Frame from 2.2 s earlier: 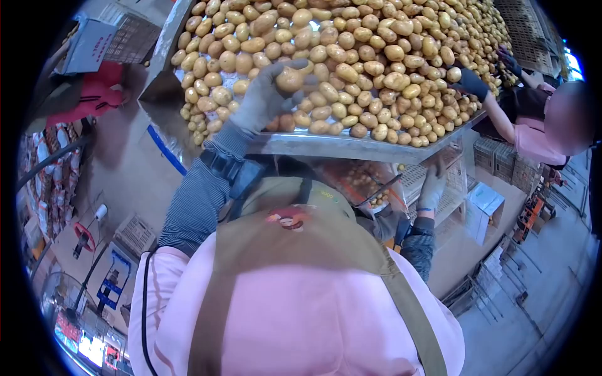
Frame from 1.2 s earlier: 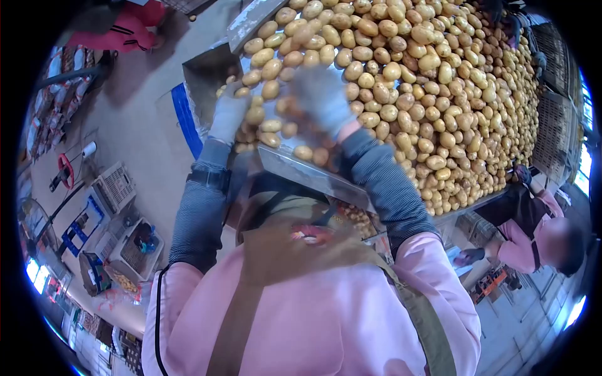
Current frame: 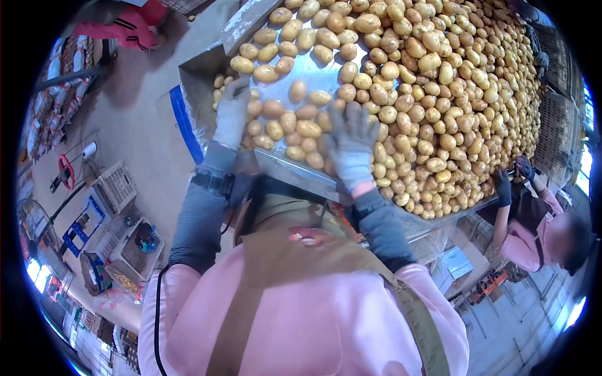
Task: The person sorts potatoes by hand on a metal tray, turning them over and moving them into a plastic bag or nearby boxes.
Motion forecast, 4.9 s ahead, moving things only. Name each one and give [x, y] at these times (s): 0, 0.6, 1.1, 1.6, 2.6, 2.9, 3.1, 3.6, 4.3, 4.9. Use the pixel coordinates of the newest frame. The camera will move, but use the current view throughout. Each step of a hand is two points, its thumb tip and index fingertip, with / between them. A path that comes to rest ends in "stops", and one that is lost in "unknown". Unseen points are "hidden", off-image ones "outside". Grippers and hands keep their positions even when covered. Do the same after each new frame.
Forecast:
small yellow potato: hidden hidden [376, 130] [414, 236] hidden hidden hidden hidden hidden hidden
oblong golden potato: hidden hidden hidden hidden hidden [386, 263] [386, 263] [377, 260] [385, 225] [391, 216]
left hand: [248, 87]/[245, 79] [253, 67]/[244, 53] [329, 36]/[314, 24] [369, 76]/[375, 67] [404, 142]/[403, 133] [409, 111]/[418, 92] [400, 96]/[403, 77] [392, 166]/[405, 153] [376, 142]/[384, 134] [394, 227]/[410, 209]
right hand: [321, 136]/[331, 109] [301, 100]/[307, 73] [372, 147]/[371, 131] [424, 241]/[416, 236] [402, 165]/[406, 148] [385, 251]/[387, 241] [387, 260]/[390, 253] [370, 259]/[378, 248] [401, 216]/[381, 208] [374, 221]/[397, 202]

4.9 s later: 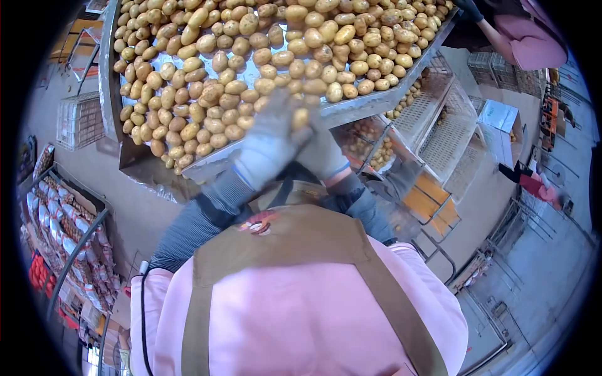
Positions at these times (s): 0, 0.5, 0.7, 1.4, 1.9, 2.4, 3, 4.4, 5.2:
oblong golden potato: [300, 119] [425, 133] [348, 128] hidden hidden hidden hidden hidden hidden
left hand: [306, 127]/[298, 95] [306, 119]/[307, 110] [288, 127]/[292, 112] [141, 163]/[148, 154] [145, 161]/[147, 149] [149, 148]/[140, 143] [125, 149]/[136, 143] [157, 137]/[146, 138] [164, 127]/[153, 121]
right hand: [282, 140]/[293, 102] [438, 124]/[421, 118] [349, 116]/[347, 109] [168, 90]/[171, 82] [189, 166]/[174, 159] [151, 140]/[140, 130] [129, 97]/[119, 84] [175, 132]/[157, 124] [196, 122]/[187, 103]

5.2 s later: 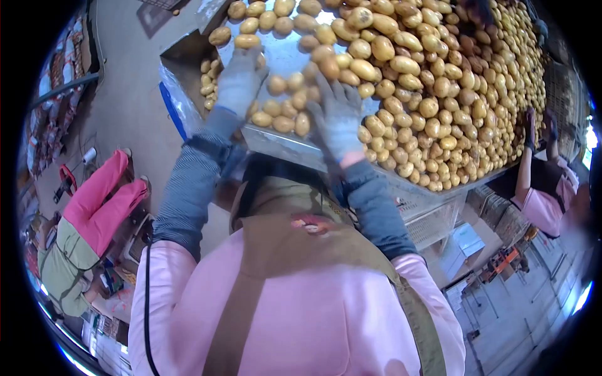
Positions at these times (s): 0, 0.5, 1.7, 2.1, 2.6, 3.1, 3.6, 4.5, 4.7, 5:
plump yellow potato: hidden hidden [324, 67] [274, 84] hidden hidden hidden hidden hidden hidden
oblong brown potato: hidden hidden hidden hidden hidden hidden [358, 132] [414, 225] hidden hidden
oval orange-brown potato: hidden hidden hidden hidden hidden hidden hidden [376, 190] [391, 231] [363, 241]
left hand: [266, 70]/[259, 52] [300, 33]/[311, 23] [318, 56]/[333, 52] [279, 74]/[293, 61] [265, 89]/[270, 81] [263, 84]/[261, 67] [306, 101]/[302, 85] [378, 199]/[376, 183] [387, 238]/[395, 222] [359, 131]/[368, 117]
right hand: [311, 104]/[320, 80] [345, 162]/[353, 144] [427, 51]/[451, 41] [361, 169]/[364, 159] [428, 200]/[436, 192] [307, 111]/[313, 85] [355, 126]/[354, 121] [426, 228]/[417, 219] [416, 231]/[403, 219] [358, 237]/[354, 232]

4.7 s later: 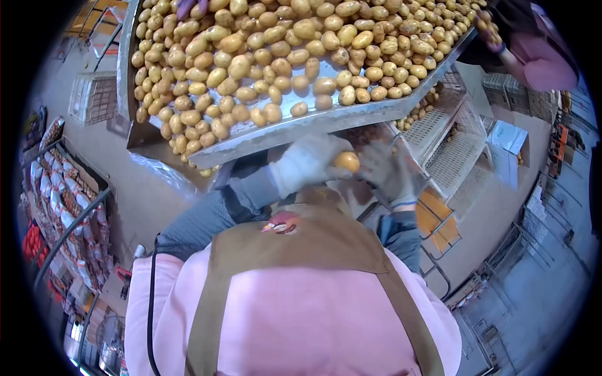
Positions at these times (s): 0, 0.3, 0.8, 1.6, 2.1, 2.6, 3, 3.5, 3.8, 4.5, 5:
oval orange-brown potato: [345, 162] [352, 192] [441, 174] hidden hidden hidden hidden hidden hidden hidden hidden
left hand: [345, 171]/[345, 150] [254, 98]/[253, 82] [211, 101]/[210, 100] [182, 149]/[162, 138] [174, 147]/[172, 140] [224, 129]/[224, 116] [217, 128]/[212, 120] [172, 132]/[174, 129] [195, 79]/[194, 68] [242, 78]/[238, 63] [261, 50]/[266, 37]
right hand: [399, 147]/[375, 145] [342, 191]/[338, 188] [439, 178]/[435, 177] [189, 103]/[187, 91] [233, 127]/[220, 112] [267, 120]/[266, 112] [201, 75]/[195, 57] [247, 104]/[241, 89] [222, 109]/[219, 99] [235, 77]/[231, 61] [286, 52]/[300, 29]

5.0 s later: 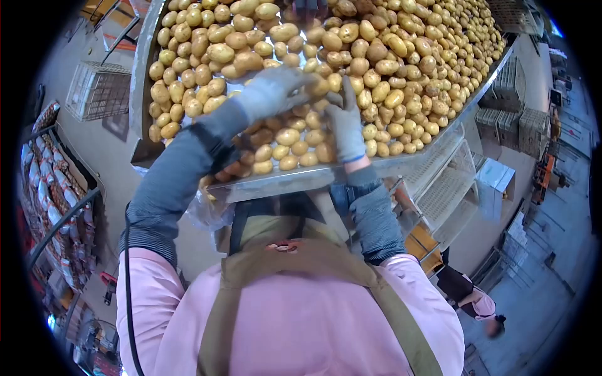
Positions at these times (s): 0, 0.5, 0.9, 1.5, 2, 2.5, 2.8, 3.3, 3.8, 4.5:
handful of small potatoes: hidden hidden hidden [336, 153] [355, 150] [337, 146] [323, 145] [338, 141] [351, 175] hidden
left hand: [305, 99]/[311, 83] [300, 74]/[316, 61] [290, 93]/[291, 79] [336, 127]/[339, 114] [300, 103]/[321, 92] [277, 53]/[283, 44] [320, 105]/[316, 87] [311, 49]/[334, 35] [357, 163]/[371, 148] [297, 209]/[299, 197]
right hand: [330, 106]/[342, 80] [312, 114]/[305, 108] [365, 81]/[364, 70] [356, 126]/[324, 120] [376, 137]/[353, 125] [349, 131]/[332, 119] [319, 142]/[322, 114] [364, 126]/[336, 109] [337, 167]/[352, 146] [401, 207]/[397, 202]

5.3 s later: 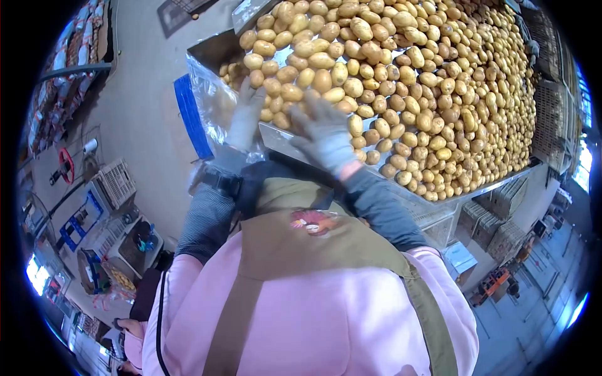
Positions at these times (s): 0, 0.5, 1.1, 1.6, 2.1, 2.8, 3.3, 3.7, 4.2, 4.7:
oval tan potato: hidden hidden hidden [311, 96] [351, 113] [402, 218] hidden hidden hidden hidden
blemished tan potato: hidden hidden hidden hidden hidden hidden [409, 176] [365, 149] hidden hidden
left hand: [261, 91]/[253, 76] [276, 93]/[274, 75] [276, 82]/[267, 81] [284, 113]/[284, 100] [316, 116]/[311, 90] [365, 92]/[366, 81] [340, 113]/[355, 97] [369, 165]/[372, 139] [268, 123]/[268, 110] [277, 93]/[288, 87]
right hand: [295, 138]/[294, 111] [362, 74]/[344, 76] [336, 107]/[341, 99] [307, 111]/[313, 89] [348, 119]/[353, 103] [412, 208]/[403, 206] [419, 186]/[400, 171] [362, 152]/[367, 139] [423, 253]/[423, 253] [352, 119]/[364, 96]

